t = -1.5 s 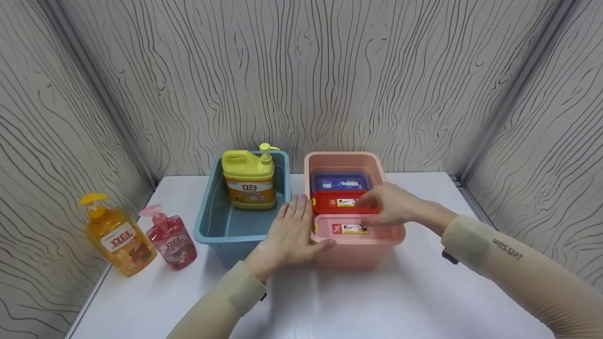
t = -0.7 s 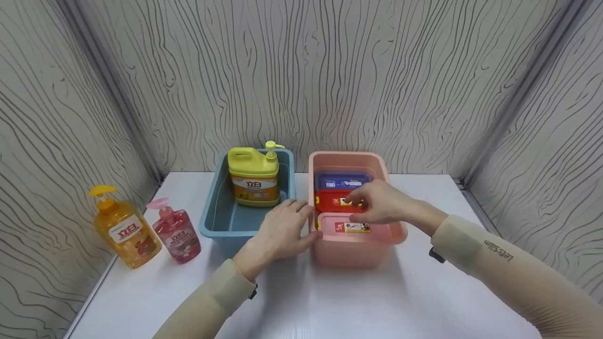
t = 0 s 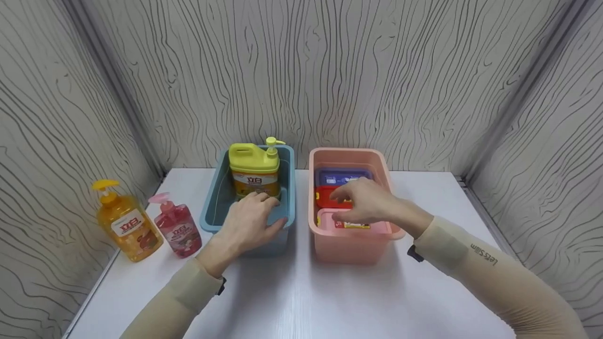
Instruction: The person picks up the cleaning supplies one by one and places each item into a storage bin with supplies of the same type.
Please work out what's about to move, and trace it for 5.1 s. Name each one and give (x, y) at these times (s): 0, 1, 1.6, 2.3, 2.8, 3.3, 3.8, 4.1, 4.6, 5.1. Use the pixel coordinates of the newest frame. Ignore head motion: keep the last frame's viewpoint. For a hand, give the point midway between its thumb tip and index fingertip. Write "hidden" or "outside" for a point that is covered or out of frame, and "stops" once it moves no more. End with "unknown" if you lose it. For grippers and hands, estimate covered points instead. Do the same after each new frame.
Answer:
pink pump soap bottle: (177, 228) (177, 228) (177, 228) (177, 228) (177, 228) (177, 228) (183, 224) (184, 224) (186, 223) (189, 219)
left hand: (291, 220) (243, 212) (219, 216) (197, 226) (176, 228) (180, 220) (180, 216) (179, 216) (180, 215) (183, 209)
right hand: (337, 217) (308, 214) (293, 223) stops

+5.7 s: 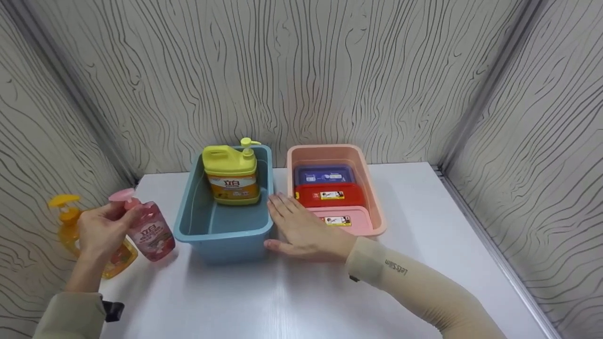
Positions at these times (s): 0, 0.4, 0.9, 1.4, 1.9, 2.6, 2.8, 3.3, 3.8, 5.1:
pink pump soap bottle: (148, 229) (142, 221) (140, 212) (136, 201) (140, 195) (149, 187) (151, 184) (163, 176) (181, 174) (223, 191)
left hand: (145, 213) (140, 204) (137, 193) (128, 181) (135, 172) (148, 164) (150, 159) (163, 153) (186, 151) (233, 172)

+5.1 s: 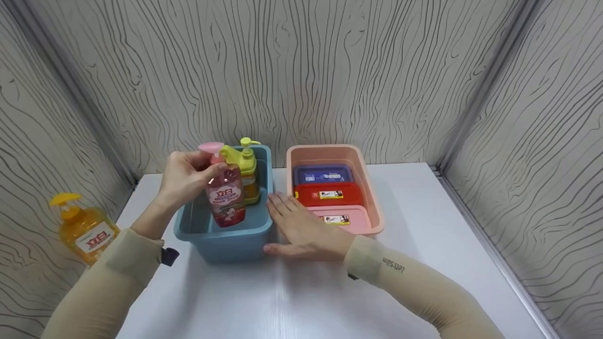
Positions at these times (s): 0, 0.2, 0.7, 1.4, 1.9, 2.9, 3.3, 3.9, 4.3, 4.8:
pink pump soap bottle: (223, 190) (227, 192) (233, 197) (242, 202) (246, 210) (249, 217) (250, 218) stops
left hand: (233, 171) (237, 173) (243, 179) (251, 190) (256, 199) (261, 213) (263, 216) (262, 221) (258, 223) (257, 223)

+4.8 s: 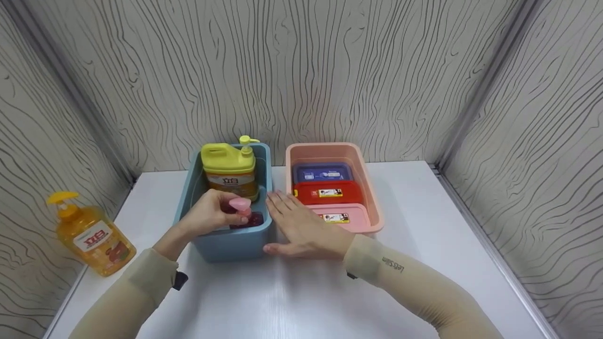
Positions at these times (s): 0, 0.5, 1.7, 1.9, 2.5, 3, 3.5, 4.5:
left hand: (256, 221) (254, 220) (233, 214) (224, 214) (207, 213) (196, 213) (182, 219) (144, 226)

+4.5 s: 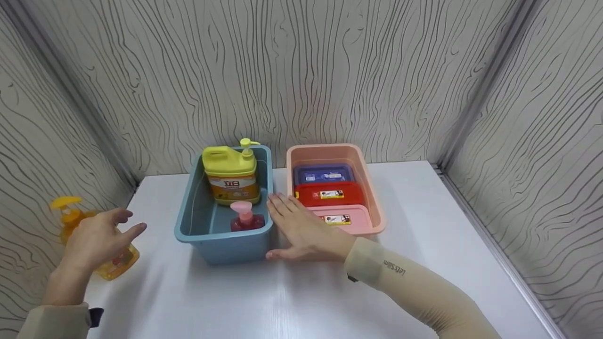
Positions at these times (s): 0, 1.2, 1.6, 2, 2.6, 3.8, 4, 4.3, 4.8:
left hand: (146, 229) (115, 229) (104, 231) (94, 231) (77, 227) (79, 221) stops

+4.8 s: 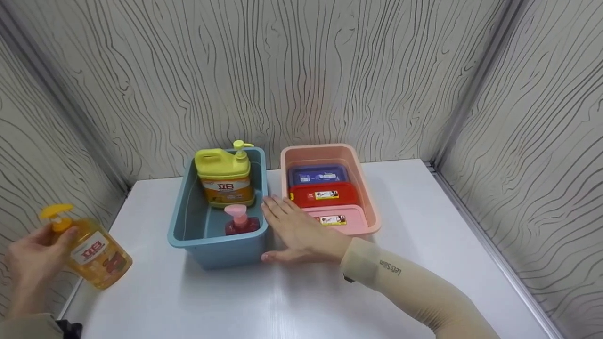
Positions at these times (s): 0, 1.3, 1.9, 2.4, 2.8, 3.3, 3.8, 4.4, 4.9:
orange pump detergent bottle: (90, 250) (106, 233) (114, 219) (120, 208) (126, 199) (129, 191) (130, 182) (143, 177) (161, 172)
left hand: (69, 230) (86, 212) (96, 197) (107, 185) (115, 173) (121, 165) (122, 155) (136, 147) (155, 141)

